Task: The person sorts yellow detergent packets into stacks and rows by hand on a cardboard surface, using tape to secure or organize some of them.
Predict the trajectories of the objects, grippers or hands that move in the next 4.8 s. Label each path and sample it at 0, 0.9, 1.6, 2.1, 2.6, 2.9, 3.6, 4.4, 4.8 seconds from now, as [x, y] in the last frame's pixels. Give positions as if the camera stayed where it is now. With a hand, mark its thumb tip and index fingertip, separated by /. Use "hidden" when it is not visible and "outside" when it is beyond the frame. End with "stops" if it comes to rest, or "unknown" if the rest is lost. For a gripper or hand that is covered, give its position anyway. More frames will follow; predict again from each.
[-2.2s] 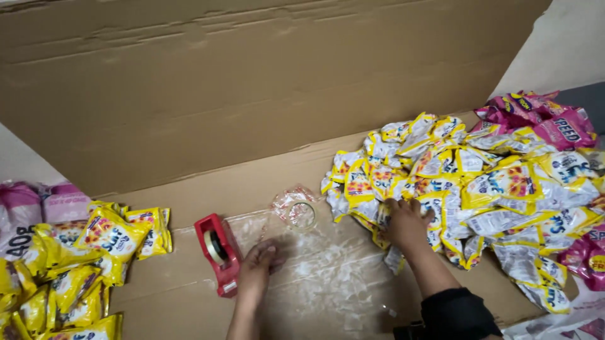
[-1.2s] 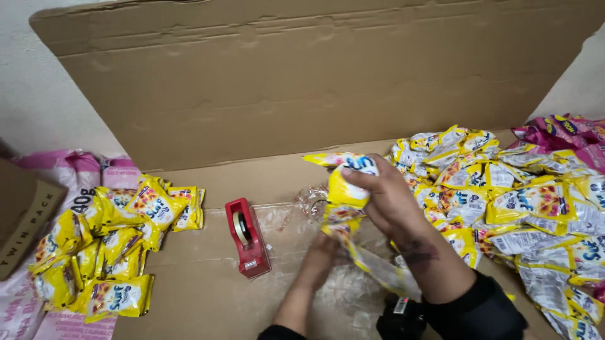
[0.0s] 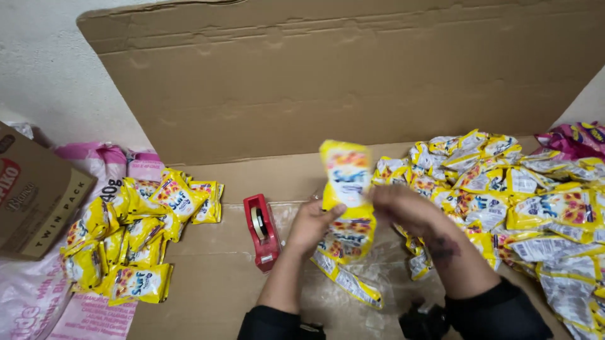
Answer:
strip of yellow Surf detergent packets: [347, 212] [345, 230] [349, 199] [365, 198] [351, 237] [349, 244] [359, 223] [347, 238] [349, 236]
left hand: [346, 211]/[350, 210] [327, 199]/[328, 190] [347, 228]/[342, 200] [343, 250]/[349, 239] [343, 216]/[352, 212] [334, 204]/[348, 206] [356, 244]/[361, 232] [335, 212]/[344, 213] [339, 222]/[347, 215]
right hand: [372, 189]/[370, 199] [368, 198]/[368, 190] [363, 169]/[359, 164] [400, 130]/[394, 119] [367, 199]/[351, 200] [367, 227]/[347, 210] [365, 206]/[356, 195] [359, 215]/[346, 207] [364, 210]/[353, 203]

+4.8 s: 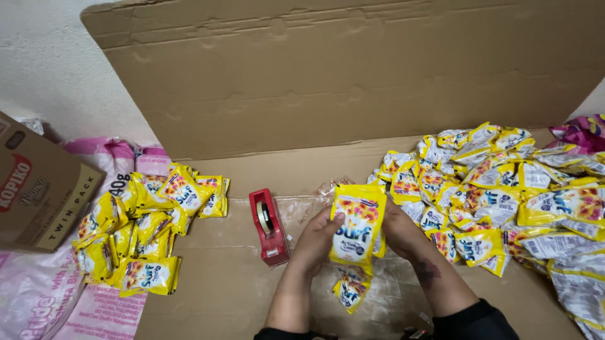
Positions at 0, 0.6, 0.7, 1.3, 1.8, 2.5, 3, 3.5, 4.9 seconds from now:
strip of yellow Surf detergent packets: [356, 231] [360, 232] [365, 233] [382, 245] [385, 219] [365, 209] [353, 217] [357, 213] [351, 199]
left hand: [346, 217]/[354, 210] [325, 231]/[340, 200] [323, 206]/[333, 190] [353, 248]/[352, 213] [349, 215]/[354, 200] [355, 229]/[360, 209] [344, 231]/[346, 205] [359, 233]/[348, 207] [349, 251]/[350, 231]
right hand: [371, 205]/[360, 198] [395, 203]/[391, 197] [394, 221]/[389, 217] [383, 214]/[368, 223] [386, 171]/[365, 182] [370, 173]/[360, 178] [353, 196]/[347, 189] [370, 179]/[361, 182] [359, 185]/[348, 178]

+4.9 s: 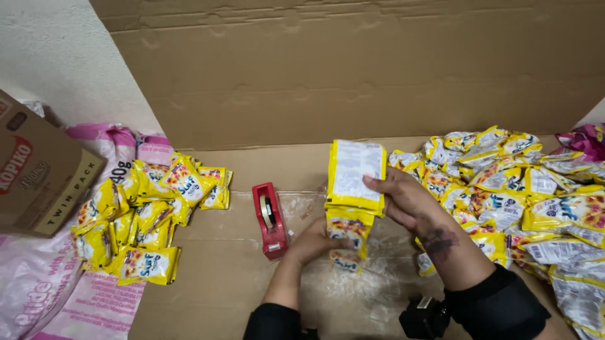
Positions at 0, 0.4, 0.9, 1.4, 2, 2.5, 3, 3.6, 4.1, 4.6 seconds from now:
strip of yellow Surf detergent packets: [355, 194] [352, 210] [343, 211] [318, 189] [346, 200] [347, 214] [350, 215] [358, 246] [355, 199] [349, 216]
left hand: [350, 245]/[351, 226] [343, 231]/[353, 215] [335, 213]/[339, 198] [311, 198]/[320, 184] [316, 202]/[337, 193] [317, 209]/[352, 228] [334, 215]/[335, 207] [333, 223]/[338, 213] [350, 210]/[331, 193] [342, 214]/[342, 201]
right hand: [366, 180]/[354, 172] [370, 188]/[379, 162] [360, 212]/[350, 204] [353, 232]/[348, 215] [373, 202]/[379, 190] [377, 208]/[359, 190] [363, 197]/[364, 193] [369, 214]/[350, 230] [380, 179]/[348, 182] [361, 190]/[339, 199]

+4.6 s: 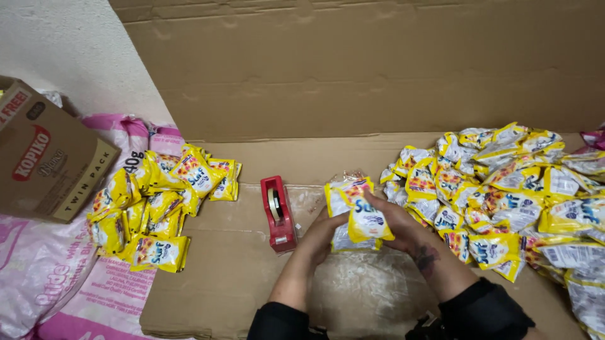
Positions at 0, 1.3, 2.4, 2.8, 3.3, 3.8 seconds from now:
strip of yellow Surf detergent packets: [357, 214] [360, 222] [353, 214] [333, 196] [355, 223] [352, 232]
left hand: [350, 212]/[351, 199] [335, 216]/[315, 190] [340, 206]/[340, 197] [324, 199]/[313, 191] [318, 198]/[343, 202] [333, 225]/[344, 220]
right hand: [371, 188]/[348, 197] [369, 221]/[353, 222] [368, 194]/[373, 194] [382, 187]/[350, 190] [367, 195]/[354, 209] [369, 204]/[355, 212]

